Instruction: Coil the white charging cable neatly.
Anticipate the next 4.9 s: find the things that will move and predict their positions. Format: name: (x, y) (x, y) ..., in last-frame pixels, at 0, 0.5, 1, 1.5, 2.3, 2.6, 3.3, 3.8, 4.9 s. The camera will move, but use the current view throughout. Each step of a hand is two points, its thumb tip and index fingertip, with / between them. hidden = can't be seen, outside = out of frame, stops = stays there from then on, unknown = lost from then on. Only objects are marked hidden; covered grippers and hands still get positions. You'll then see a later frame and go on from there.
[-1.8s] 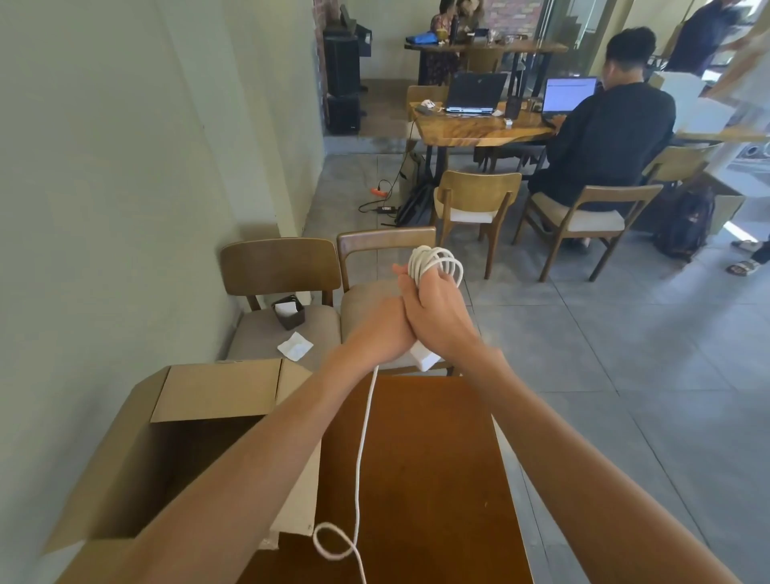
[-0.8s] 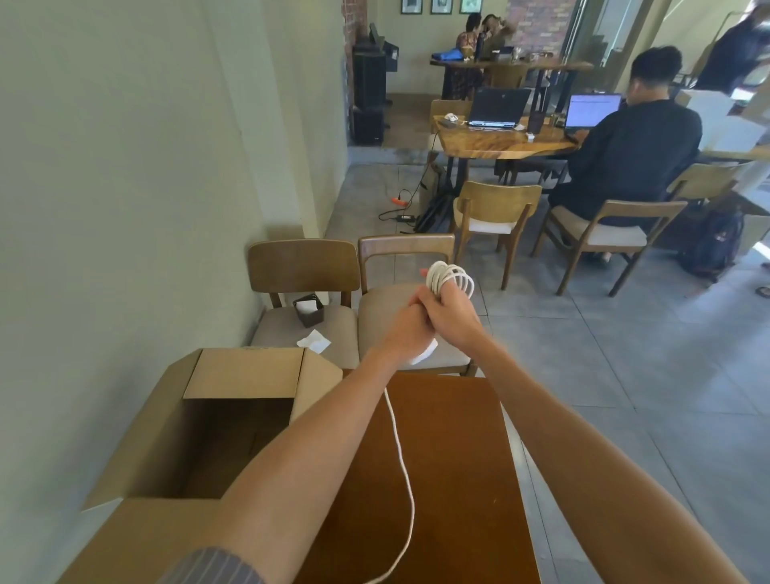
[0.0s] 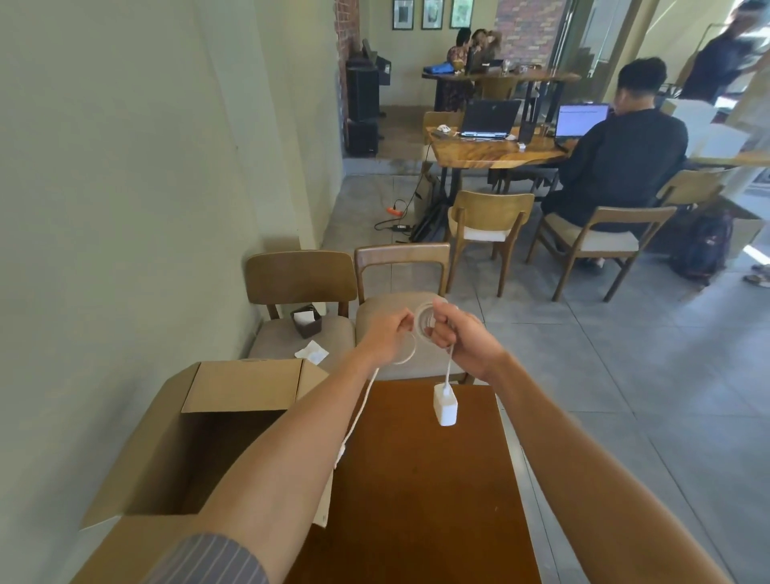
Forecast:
white charging cable with adapter: (431, 321) (438, 300) (447, 333) (449, 305) (436, 348) (445, 314) (445, 315) (428, 321) (426, 318)
left hand: (411, 321)/(414, 328) (429, 333)/(429, 332) (384, 301)/(377, 315) (424, 322)/(429, 328) (418, 318)/(420, 323) (419, 330)/(422, 325) (412, 326)/(415, 325) (416, 327)/(417, 331) (437, 321)/(442, 310)
right hand: (433, 304)/(440, 328) (410, 305)/(410, 324) (418, 334)/(439, 356) (431, 308)/(423, 315) (436, 322)/(430, 359) (435, 315)/(417, 312) (418, 331)/(436, 344) (437, 300)/(438, 341) (414, 299)/(415, 321)

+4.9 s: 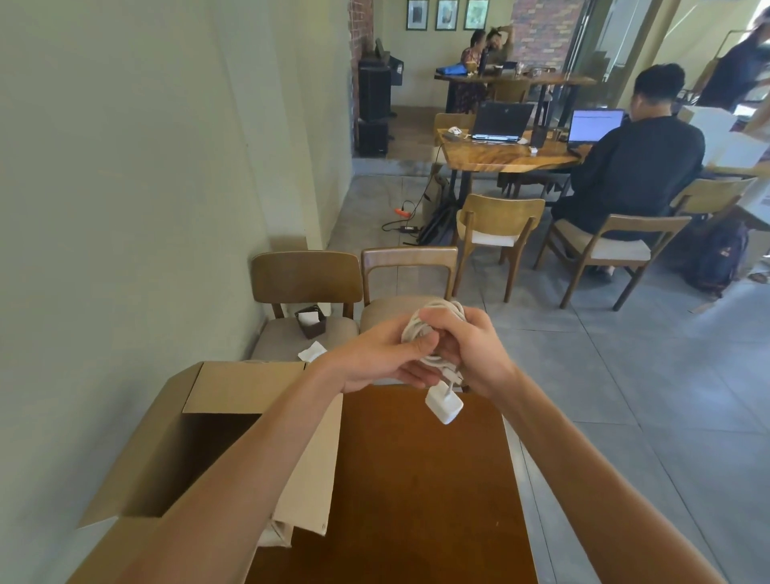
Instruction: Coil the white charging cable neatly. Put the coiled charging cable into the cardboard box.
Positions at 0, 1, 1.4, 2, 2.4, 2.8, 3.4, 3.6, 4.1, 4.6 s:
white charging cable with adapter: (433, 331) (422, 289) (409, 289) (433, 299) (424, 308) (384, 305) (363, 345) (346, 355) (230, 422) (193, 446)
left hand: (444, 336)/(449, 323) (411, 280)/(430, 299) (400, 286)/(414, 293) (392, 315)/(431, 291) (387, 366)/(373, 341) (361, 329)/(382, 330) (329, 370)/(315, 361) (311, 374)/(307, 370) (211, 437)/(214, 430) (213, 444)/(188, 442)
right hand: (421, 311)/(421, 333) (418, 315)/(411, 301) (435, 342)/(425, 353) (413, 300)/(432, 304) (419, 307)/(415, 303) (385, 304)/(379, 303) (371, 346)/(375, 349) (353, 356)/(364, 362) (244, 417)/(257, 424) (219, 456)/(215, 454)

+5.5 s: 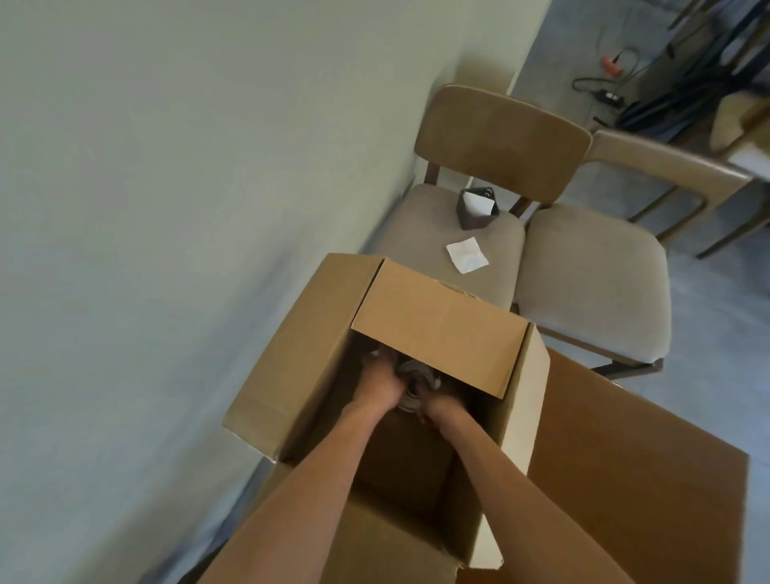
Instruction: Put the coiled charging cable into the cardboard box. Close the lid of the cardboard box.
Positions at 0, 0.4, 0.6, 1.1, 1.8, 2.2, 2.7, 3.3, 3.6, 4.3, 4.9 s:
white charging cable with adapter: (415, 384) (409, 393) (412, 395) (421, 403) stops
brown cardboard box: (403, 434) (403, 434) (403, 434) (403, 434) (403, 434) (403, 434) (429, 470) (417, 422) (407, 412) (401, 400) (432, 421)
left hand: (403, 374)/(394, 349) (380, 383)/(383, 361) (384, 383)/(385, 356) (376, 375)/(379, 376) (402, 394)/(402, 398) (346, 433)/(357, 409) (303, 486)/(278, 461) (367, 448)/(367, 402) (341, 427)/(342, 392) (346, 359)/(288, 315) (400, 397)/(400, 354)
right hand: (420, 382)/(417, 408) (405, 394)/(412, 409) (420, 404)/(425, 405) (427, 401)/(433, 389) (426, 407)/(422, 411) (430, 454)/(428, 433) outside/(382, 523) (422, 485)/(415, 409) (414, 486)/(431, 382) (408, 466)/(430, 361) (433, 489)/(446, 395)

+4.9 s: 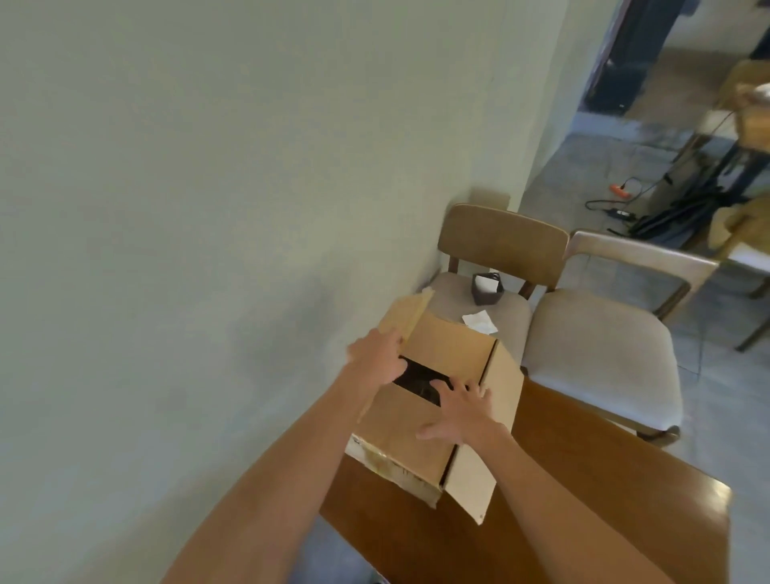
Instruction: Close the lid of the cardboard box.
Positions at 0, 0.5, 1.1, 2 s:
brown cardboard box: (421, 395) (430, 402) (450, 417) (435, 415)
left hand: (395, 360)/(399, 340) (413, 401)/(390, 358) (441, 426)/(420, 376) (427, 394)/(432, 374)
right hand: (416, 432)/(432, 378) (447, 434)/(507, 399) (530, 410)/(576, 418) (428, 409)/(442, 378)

